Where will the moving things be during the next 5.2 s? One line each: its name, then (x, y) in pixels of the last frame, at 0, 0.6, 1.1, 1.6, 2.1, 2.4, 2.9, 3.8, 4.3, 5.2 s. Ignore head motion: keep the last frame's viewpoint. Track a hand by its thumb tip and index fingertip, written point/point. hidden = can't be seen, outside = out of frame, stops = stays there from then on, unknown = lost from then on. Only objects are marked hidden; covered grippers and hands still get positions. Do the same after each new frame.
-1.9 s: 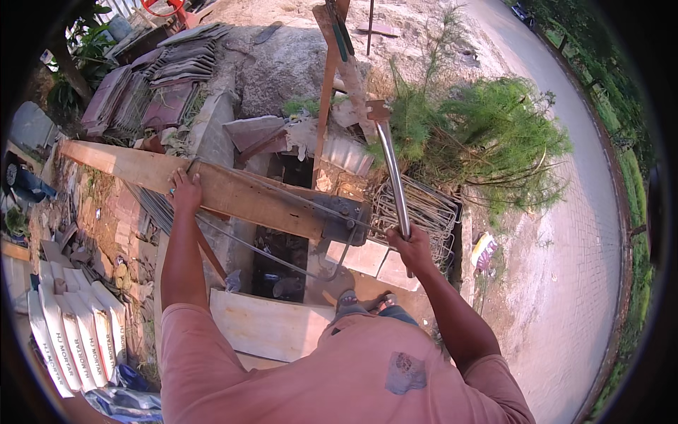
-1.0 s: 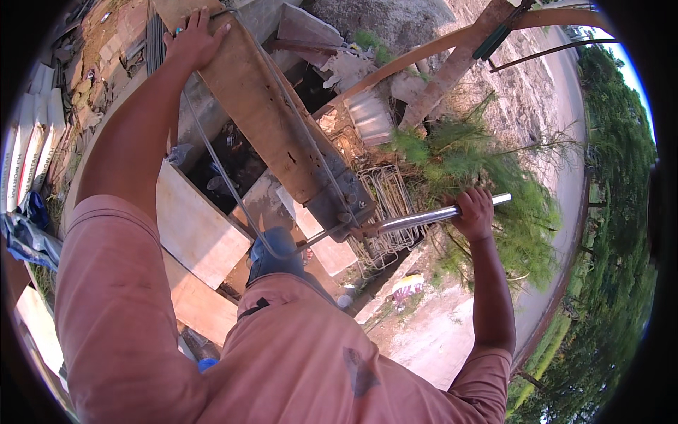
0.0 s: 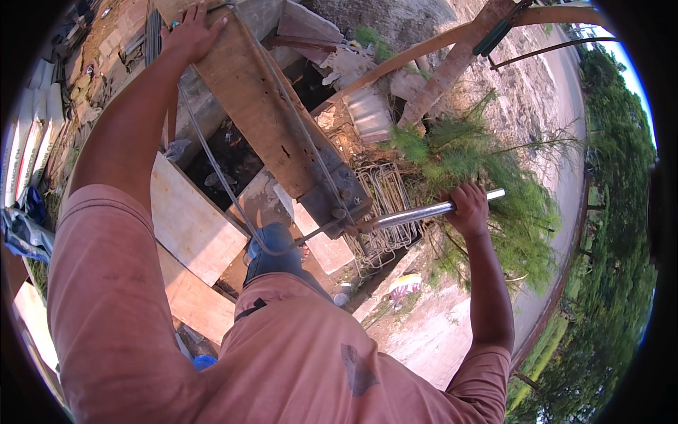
steel rebar bending lever: (427, 212) (410, 209) (364, 261) (320, 276) (337, 261) (343, 277) (353, 282) (487, 230) (488, 227) (432, 258)
rectangular rebar stirrup: (261, 140) (249, 136) (244, 127) (235, 115) (236, 123) (249, 128) (254, 129) (493, 243) (487, 283) (309, 256)
left hand: (220, 23)/(199, 2) (220, 15)/outside (219, 12)/(208, 2) (216, 13)/(209, 1) (213, 24)/(208, 5) (212, 119)/(219, 82) (234, 191)/(239, 180) (524, 234)/(463, 249) (495, 301)/(460, 301) (289, 232)/(278, 230)
right hand: (444, 194)/(456, 201) (466, 199)/(471, 201) (396, 317)/(398, 319) (329, 343)/(332, 350) (352, 311)/(361, 320) (351, 330)/(363, 335) (351, 331)/(361, 333) (425, 278)/(416, 273) (431, 268)/(422, 268) (394, 285)/(393, 297)

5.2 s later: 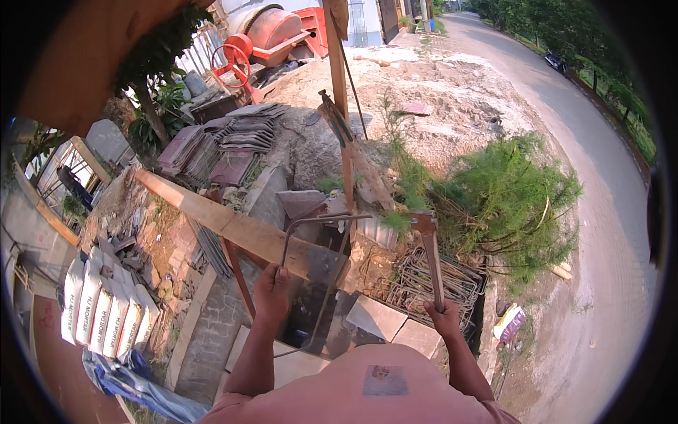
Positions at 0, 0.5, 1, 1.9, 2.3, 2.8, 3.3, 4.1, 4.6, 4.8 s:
steel rebar bending lever: (433, 265) (422, 261) (423, 295) (393, 308) (388, 313) (398, 305) (397, 313) (326, 225) (323, 215) (355, 227)
rectangular rebar stirrup: (309, 286) (289, 317) (291, 320) (281, 317) (278, 316) (285, 316) stops
left hand: (283, 268)/(286, 276) (277, 271)/(277, 285) (284, 276)/(280, 285) (284, 271)/(281, 280) (285, 269)/(281, 279) (288, 270)/(286, 284) (288, 271)/(288, 286) (298, 266)/(297, 280) stops
right hand: (422, 303)/(432, 314) (424, 306)/(433, 314) (427, 337)/(437, 344) (410, 346)/(415, 350) (402, 349)/(409, 361) (420, 345)/(431, 350) (419, 349)/(429, 363) (354, 213)/(359, 208) (361, 215)/(365, 208) (408, 239)/(413, 229)

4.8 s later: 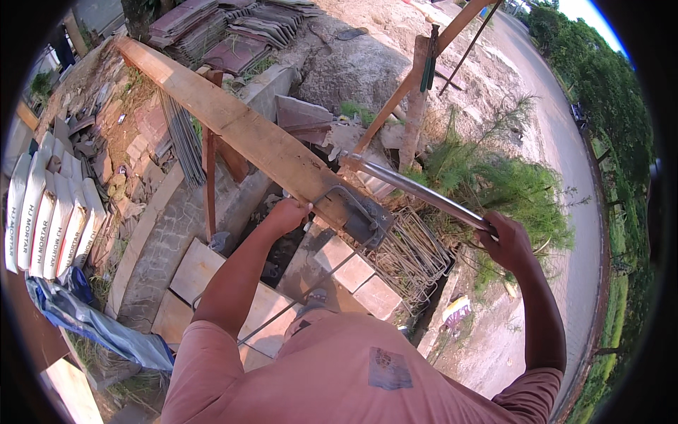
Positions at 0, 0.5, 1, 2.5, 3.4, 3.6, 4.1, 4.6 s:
steel rebar bending lever: (421, 191) (444, 178) (438, 241) (421, 211) (405, 253) (397, 277) (410, 270) (413, 266)
left hand: (313, 205)/(304, 222) (308, 204)/(302, 223) (310, 205)/(302, 222) (298, 207)/(293, 220) (293, 196)/(287, 207) (298, 196)/(291, 206) (301, 197)/(294, 193) (435, 306)/(437, 295)
right hand: (479, 233)/(484, 225) (498, 233)/(497, 208) (473, 264)/(482, 266) (450, 199)/(452, 196) (442, 284)/(446, 285) (419, 319)/(428, 325) (434, 311)/(445, 312) (441, 313)/(450, 313)

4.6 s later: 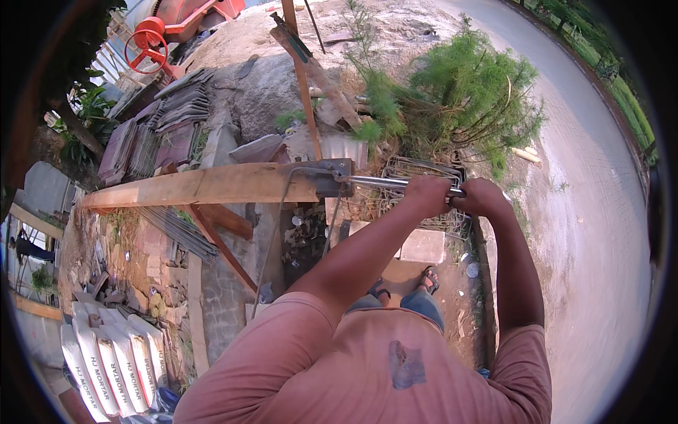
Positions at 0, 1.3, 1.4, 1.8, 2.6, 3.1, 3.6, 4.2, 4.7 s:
steel rebar bending lever: (400, 185) (396, 218) (395, 214) (431, 192) (503, 263) (513, 299) (515, 261) (529, 293) (508, 288)
rectangular rebar stirrup: (295, 249) (298, 261) (299, 262) (315, 256) (441, 245) (452, 243) (456, 204) (458, 178) hidden
left hand: (446, 203)/(441, 194) (266, 256)/(272, 269) (264, 257)/(270, 271) (295, 269)/(293, 282) (439, 253)/(426, 255) (444, 248)/(433, 248) (432, 201)/(437, 206) (442, 178)/(446, 181) (408, 286)/(391, 283)
right hand: (454, 205)/(465, 200) (443, 245)/(458, 245) (443, 243)/(456, 244) (454, 221)/(462, 227) (508, 284)/(511, 292) (517, 315)/(520, 322) (523, 281)/(527, 287) (534, 312)/(538, 317) (511, 301)/(515, 306)

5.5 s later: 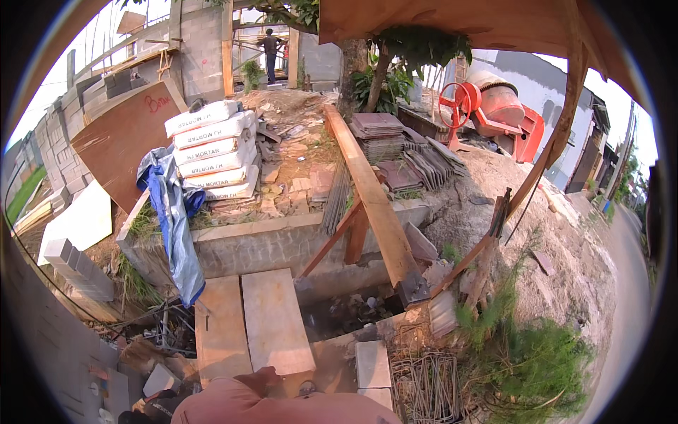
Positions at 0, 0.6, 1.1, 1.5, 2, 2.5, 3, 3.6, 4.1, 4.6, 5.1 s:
steel rebar bending lever: (414, 398) (383, 260) (396, 213) (398, 213) hidden hidden hidden hidden hidden (397, 211) (396, 215)
left hand: (283, 382)/(278, 377) (277, 360)/(271, 357) (265, 374)/(259, 377) (294, 361)/(287, 363) (287, 387)/(283, 390) (282, 400)/(278, 405) (285, 363)/(281, 364) (277, 397)/(274, 402) (279, 382)/(276, 385) (279, 393)/(274, 396) (272, 391)/(267, 393)
right hand: (397, 411)/(400, 419) (395, 301)/(404, 298) (402, 237)/(408, 228) (390, 238)/(401, 230) unknown

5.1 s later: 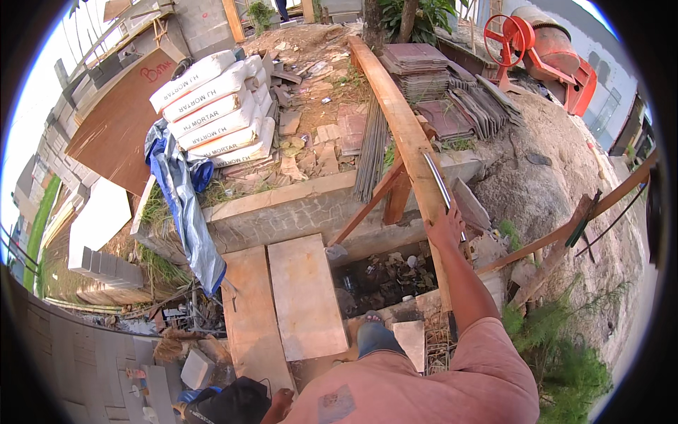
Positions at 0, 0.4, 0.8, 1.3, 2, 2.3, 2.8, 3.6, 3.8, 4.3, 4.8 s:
steel rebar bending lever: (442, 189) (444, 192) (441, 193) (439, 194) (431, 172) (420, 135) (418, 139) stops
left hand: (295, 391)/(291, 391) (303, 359)/(298, 351) (318, 293)/(310, 293) (304, 286)/(297, 286) (287, 330)/(284, 336) (291, 321)/(291, 322) (296, 334)/(293, 339) (299, 303)/(294, 309) (288, 320)/(284, 328) (302, 312)/(296, 315) (310, 308)/(305, 311)
right hand: (429, 222)/(443, 208) (430, 230)/(445, 210) (428, 235)/(443, 216) (426, 236)/(440, 217) (436, 206)/(443, 201) (422, 158)/(428, 151) (411, 165)/(421, 158) stops

